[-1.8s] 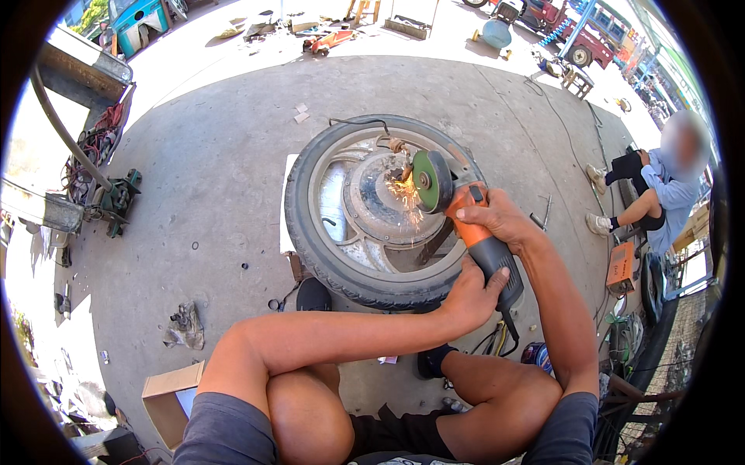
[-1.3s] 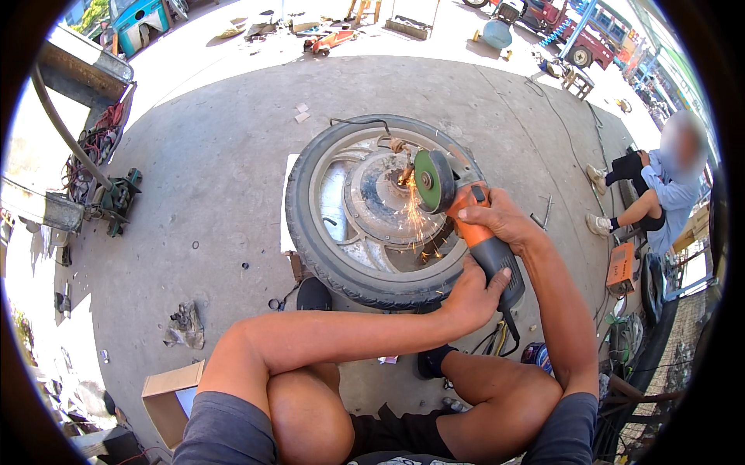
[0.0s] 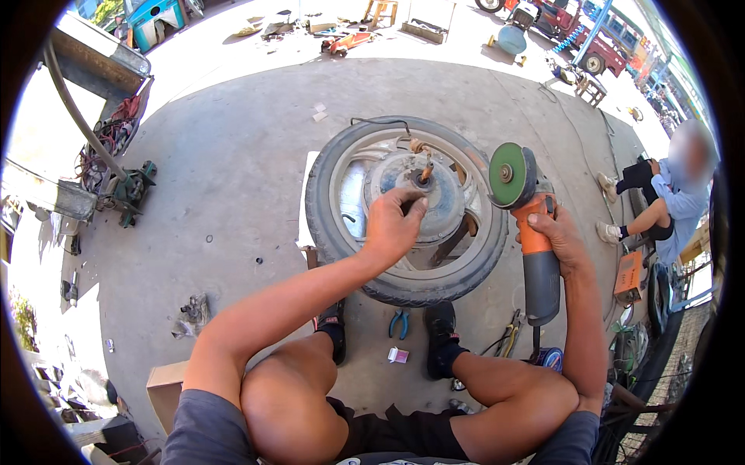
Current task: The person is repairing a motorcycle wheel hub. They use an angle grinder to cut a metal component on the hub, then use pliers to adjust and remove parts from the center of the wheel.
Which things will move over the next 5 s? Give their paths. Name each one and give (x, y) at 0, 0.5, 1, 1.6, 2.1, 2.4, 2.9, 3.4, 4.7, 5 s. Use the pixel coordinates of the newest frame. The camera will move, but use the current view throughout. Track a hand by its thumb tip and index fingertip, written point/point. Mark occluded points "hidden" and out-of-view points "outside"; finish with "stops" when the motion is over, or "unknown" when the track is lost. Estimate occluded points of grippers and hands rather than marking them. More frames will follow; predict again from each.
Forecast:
orange and grey angle grinder: (533, 230) (537, 234) (535, 235) (533, 236) (532, 236) (530, 236) (523, 234) (505, 241) (516, 252) (498, 250)
black hub cable with threaded nuts and washers: (404, 122) (404, 122) (404, 122) (404, 122) (404, 122) (404, 122) (404, 122) (404, 122) (430, 125) (431, 130)
left hand: (428, 204)/(424, 199) (431, 177)/(425, 169) (430, 173)/(424, 168) (431, 180)/(428, 164) (433, 198)/(426, 170) (435, 190)/(426, 166) (447, 210)/(441, 225) (431, 198)/(426, 219) (434, 151)/(432, 149) (411, 164)/(410, 169)
right hand: (530, 217)/(528, 205) (535, 220)/(531, 209) (532, 223)/(528, 212) (529, 225)/(526, 213) (530, 225)/(526, 214) (527, 222)/(525, 213) (521, 222)/(516, 212) (499, 227)/(497, 217) (519, 236)/(511, 229) (490, 232)/(488, 223)

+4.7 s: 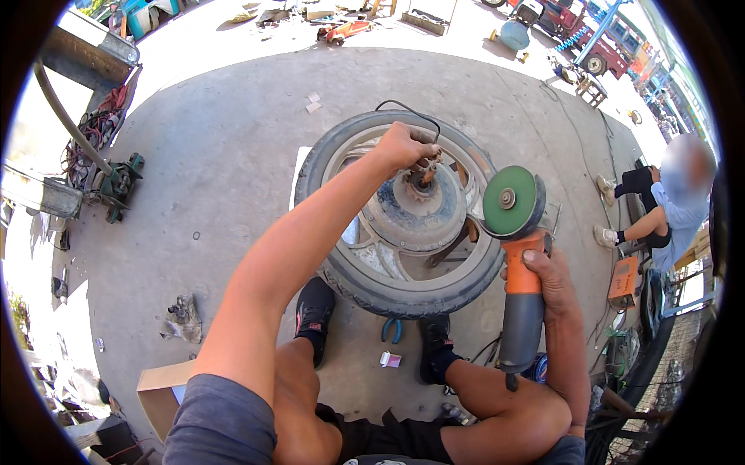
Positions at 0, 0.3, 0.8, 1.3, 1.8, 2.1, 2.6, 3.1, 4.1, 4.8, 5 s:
orange and grey angle grinder: (523, 267) (505, 265) (464, 257) (437, 266) (435, 251) stops
left hand: (438, 150)/(435, 147) (413, 164)/(411, 170) (482, 307)/(455, 293) (457, 321)/(427, 288) (451, 306)/(424, 278) (448, 303)/(422, 274) (446, 301)/(421, 274) (443, 303)/(418, 273) (444, 308)/(420, 272) stops
right hand: (528, 252)/(518, 241) (498, 247)/(494, 234) (453, 246)/(455, 233) (431, 253)/(429, 241) (430, 243)/(426, 238) (425, 239)/(422, 234) (424, 238)/(421, 239) (420, 239)/(419, 234) (421, 243)/(423, 240) stops

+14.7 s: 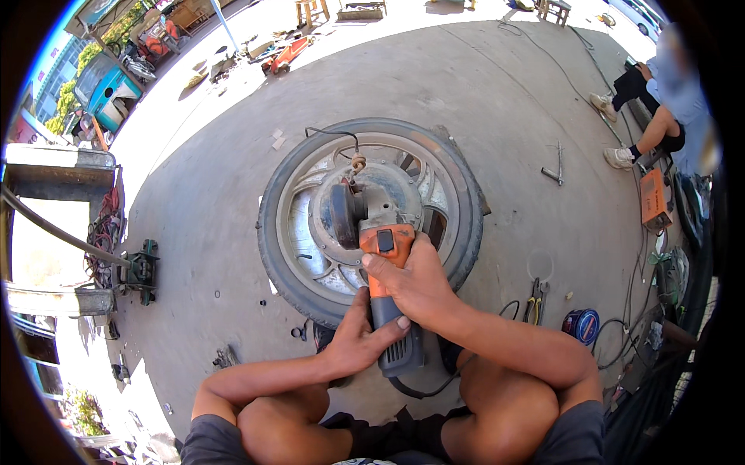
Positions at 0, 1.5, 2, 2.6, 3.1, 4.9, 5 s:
orange and grey angle grinder: (387, 266) (382, 262) (382, 262) (383, 272) (441, 254) (613, 448) (608, 451)
left hand: (407, 318)/(389, 289) (403, 317)/(385, 284) (404, 319)/(385, 284) (409, 332)/(387, 294) (467, 323)/(434, 273) (466, 368)/(458, 342) (466, 366)/(457, 341)
right hand: (369, 258)/(374, 246) (369, 256)/(373, 255) (365, 259)/(373, 248) (365, 269)/(375, 259) (444, 224)/(432, 217) (616, 443)/(622, 437) (611, 446)/(616, 442)

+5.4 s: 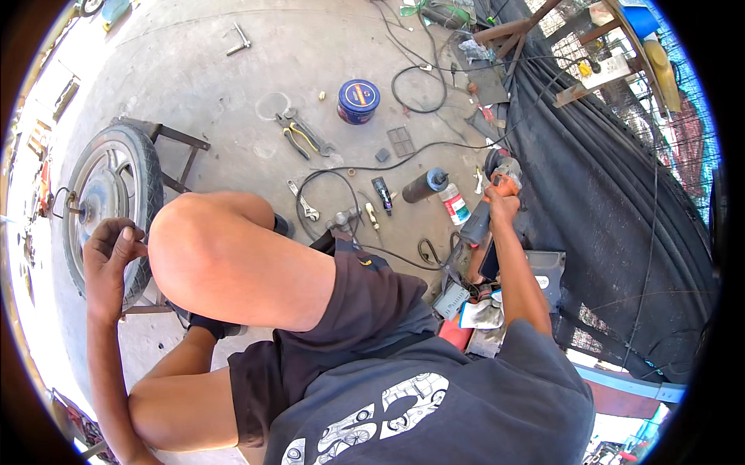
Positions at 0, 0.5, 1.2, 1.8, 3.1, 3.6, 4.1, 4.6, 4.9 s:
orange and grey angle grinder: (492, 201) (479, 204) (469, 204) (469, 205) (503, 192) hidden hidden hidden hidden
left hand: (129, 229)/(133, 227) (121, 231)/(126, 233) (124, 226)/(128, 231) (129, 224)/(133, 228) (182, 238)/(182, 241) (77, 203)/(88, 212) (60, 205)/(68, 207) (74, 196)/(82, 193) (76, 192)/(83, 187)
right hand: (487, 189)/(491, 193) (475, 191)/(483, 198) (463, 193)/(471, 192) (462, 192)/(473, 194) (506, 163)/(517, 167) (403, 1)/(406, 16) (79, 155)/(91, 152) (81, 183)/(89, 185) (77, 187)/(84, 188)

